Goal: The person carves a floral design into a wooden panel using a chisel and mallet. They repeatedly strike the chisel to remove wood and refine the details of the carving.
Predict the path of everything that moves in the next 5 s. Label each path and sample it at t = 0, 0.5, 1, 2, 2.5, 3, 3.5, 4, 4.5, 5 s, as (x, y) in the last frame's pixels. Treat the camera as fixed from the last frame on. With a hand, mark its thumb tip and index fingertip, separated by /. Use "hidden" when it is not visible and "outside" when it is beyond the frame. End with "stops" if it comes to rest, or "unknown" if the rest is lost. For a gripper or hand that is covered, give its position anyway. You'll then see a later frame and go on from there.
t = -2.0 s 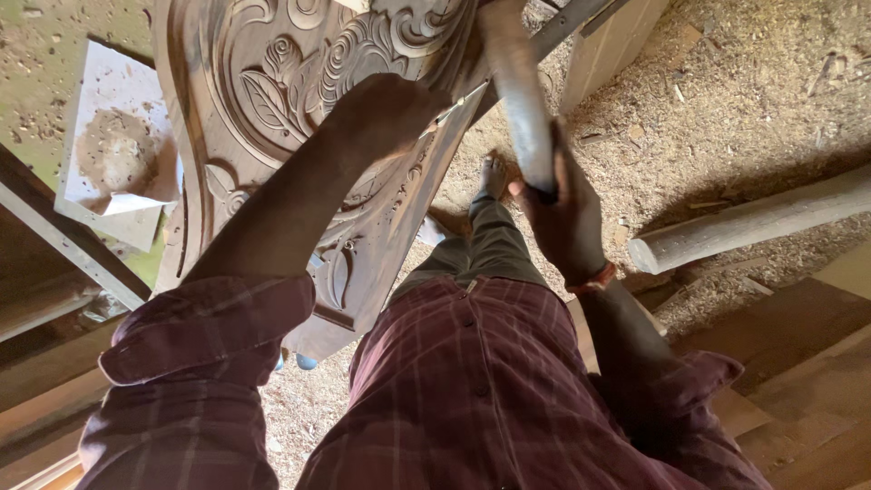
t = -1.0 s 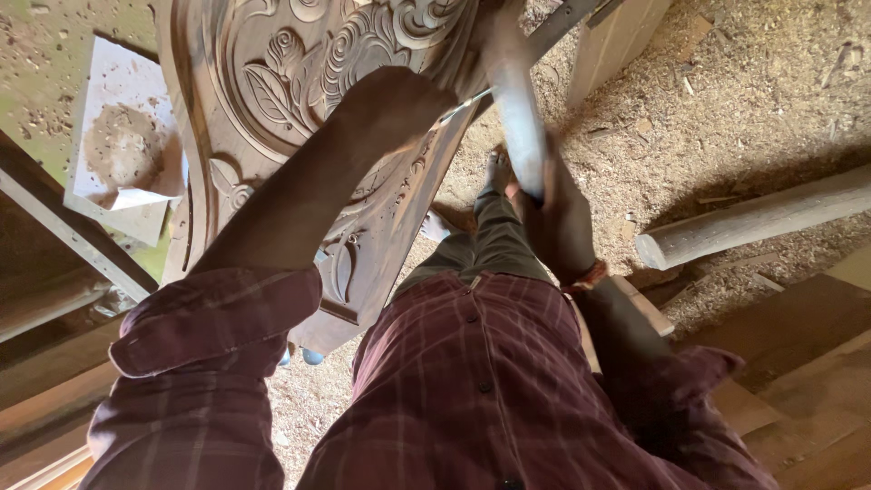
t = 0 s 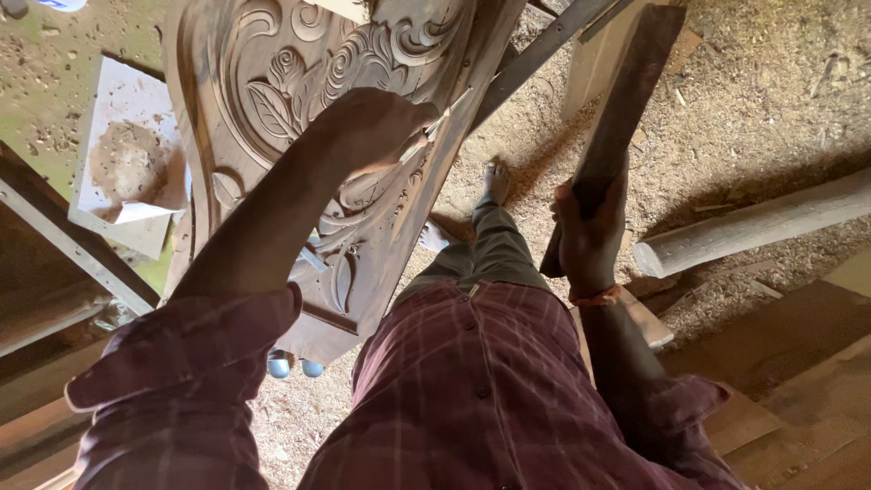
thin metal chisel: (438, 120) (449, 119) (458, 123) (452, 127) (451, 127) (448, 131) (446, 133) (434, 101) (432, 122) (435, 134)
wooden bar mallet: (615, 133) (599, 138) (562, 128) (553, 133) (566, 136) (523, 137) (532, 146) (585, 147) (581, 146) (499, 146)
left hand: (410, 142)/(436, 112) (408, 122)/(446, 104) (418, 126)/(444, 114) (416, 125)/(442, 116) (420, 126)/(434, 120) (421, 131)/(432, 129) (416, 134)/(429, 134) (421, 120)/(429, 95) (397, 129)/(432, 109) (409, 131)/(429, 123)
right hand: (562, 192)/(619, 145) (555, 199)/(606, 146) (529, 198)/(570, 149) (524, 195)/(570, 147) (521, 194)/(555, 150) (507, 202)/(543, 152) (503, 207)/(541, 154) (540, 205)/(584, 159) (537, 206)/(587, 158) (495, 216)/(526, 160)

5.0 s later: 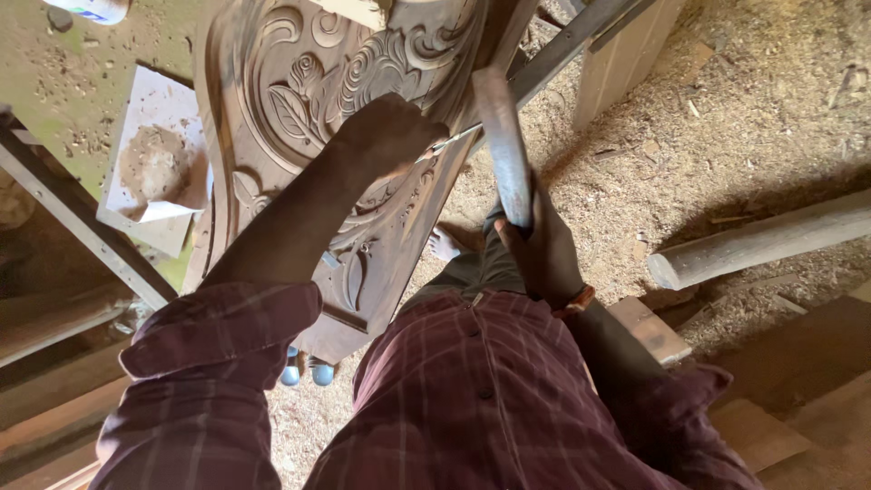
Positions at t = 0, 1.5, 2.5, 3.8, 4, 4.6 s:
wooden bar mallet: (506, 157) (510, 163) (544, 172) (556, 162) (535, 171) (569, 163)
right hand: (501, 226)/(533, 170) (499, 220)/(540, 162) (517, 220)/(557, 173) (513, 226)/(554, 177) (503, 230)/(552, 178) (527, 220)/(577, 175)

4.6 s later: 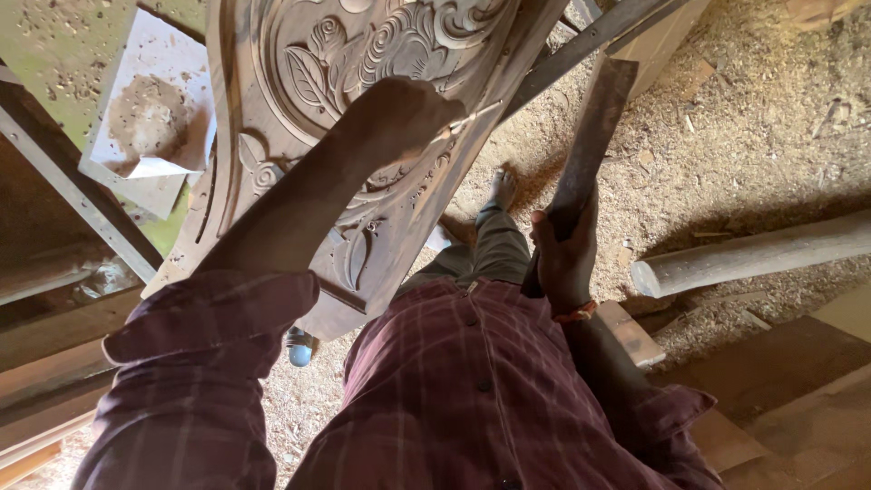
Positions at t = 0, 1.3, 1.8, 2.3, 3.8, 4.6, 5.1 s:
thin metal chisel: (461, 122) (467, 138) (470, 137) (467, 138) (465, 146) (440, 133) (445, 137)
wooden bar mallet: (582, 166) (568, 164) (547, 161) (537, 163) (591, 167) (608, 176) (604, 195)
left hand: (428, 124)/(454, 114) (434, 133)/(445, 129) (442, 132)/(450, 133) (441, 130)/(442, 132) (432, 135)/(447, 136) (412, 131)/(434, 124) (416, 130)/(430, 125)
right hand: (535, 220)/(589, 180) (522, 223)/(577, 176) (510, 221)/(557, 172) (511, 220)/(562, 169) (526, 215)/(579, 177) (558, 223)/(614, 184) (562, 235)/(617, 200)

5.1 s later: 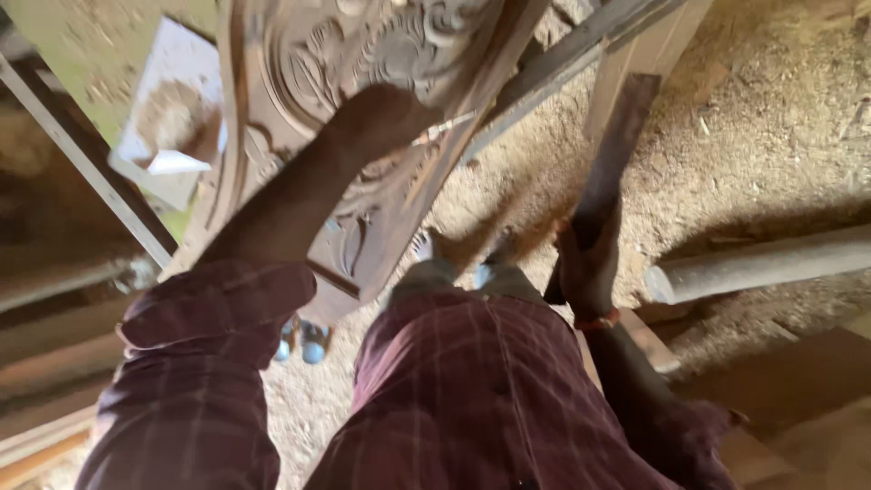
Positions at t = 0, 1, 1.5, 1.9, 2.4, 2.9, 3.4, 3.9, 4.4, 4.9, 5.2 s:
thin metal chisel: (441, 128) (461, 136) (462, 127) (460, 129) (457, 134) (457, 132) (461, 134) (456, 131) (454, 130) stops
wooden bar mallet: (604, 180) (521, 165) (534, 169) (558, 175) (507, 166) (543, 179) (508, 173) (545, 179) (500, 160) (547, 175) (556, 171)
left hand: (412, 122)/(425, 117) (426, 126)/(446, 125) (426, 127)/(446, 124) (422, 125)/(443, 126) (419, 124)/(448, 126) (416, 128)/(438, 125) (413, 133)/(439, 131) (414, 133)/(438, 126) (416, 133)/(440, 125) (411, 134)/(435, 125) (409, 135)/(430, 124)
right hand: (563, 222)/(619, 183) (495, 220)/(552, 173) (496, 219)/(555, 174) (508, 216)/(566, 179) (486, 223)/(536, 186) (501, 210)/(559, 173) (489, 224)/(541, 180) (503, 211)/(561, 176) (489, 222)/(535, 173) (510, 214)/(558, 167) (519, 211)/(556, 170)

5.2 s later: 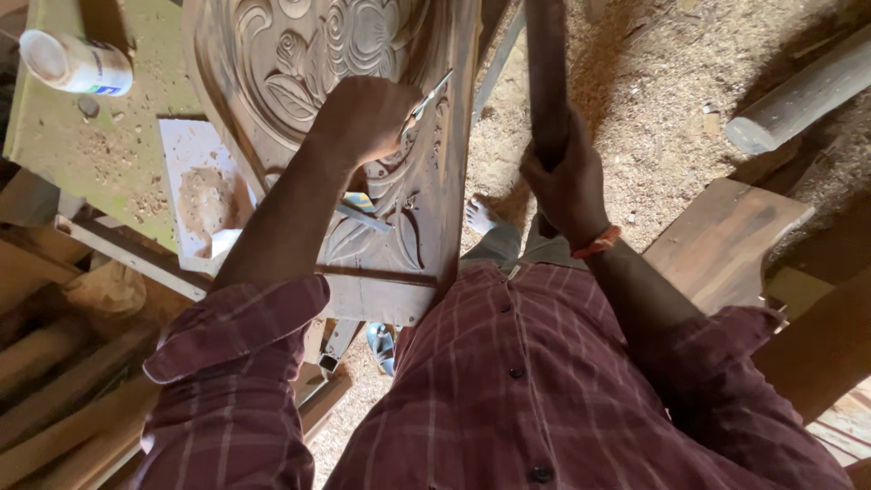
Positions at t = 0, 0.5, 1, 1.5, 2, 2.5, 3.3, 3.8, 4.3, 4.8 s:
thin metal chisel: (423, 102) (419, 102) (417, 103) (412, 100) (395, 100) (380, 106) (377, 121) (404, 212) (518, 194) (532, 180)
wooden bar mallet: (548, 98) (495, 95) (484, 97) (513, 75) (488, 55) (424, 49) (387, 80) (607, 23) (714, 77) (718, 100)
left hand: (388, 128)/(405, 107) (389, 131)/(400, 106) (391, 130)/(397, 109) (392, 134)/(392, 109) (394, 130)/(385, 118) (387, 126)/(377, 121) (387, 129)/(376, 126) (401, 211)/(392, 208) (527, 194)/(510, 180) (533, 179)/(531, 172)
right hand: (526, 157)/(548, 97) (520, 163)/(527, 104) (519, 152)/(523, 86) (522, 136)/(524, 73) (513, 119)/(510, 46) (482, 94)/(451, 26) (457, 68)/(388, 24) (615, 76)/(614, 58) (706, 110)/(703, 117) (721, 113)/(712, 127)

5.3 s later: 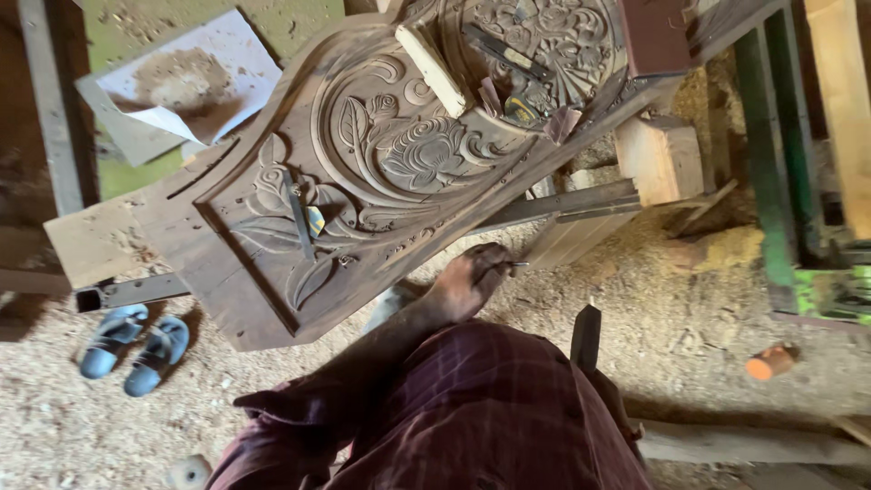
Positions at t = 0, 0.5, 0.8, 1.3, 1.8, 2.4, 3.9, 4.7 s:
thin metal chisel: (501, 264) (461, 226) (461, 221) (452, 209) (445, 199) hidden hidden (488, 155)
wooden bar mallet: (585, 347) (635, 298) (638, 245) (644, 187) (543, 190) (529, 211) (688, 147) (633, 40)
left hand: (506, 271)/(500, 280) (513, 226)/(502, 225) (511, 208)/(500, 208) (496, 193)/(487, 196) (494, 191)/(486, 194) (421, 205)/(416, 202) (518, 169)/(527, 151) (431, 287)/(431, 271)
right hand: (577, 368)/(572, 370) (617, 323)/(617, 321) (617, 286)/(623, 274) (620, 236)/(631, 218) (520, 242)/(547, 200) (525, 248)/(528, 213) (666, 174)/(674, 168) (596, 103)/(614, 54)

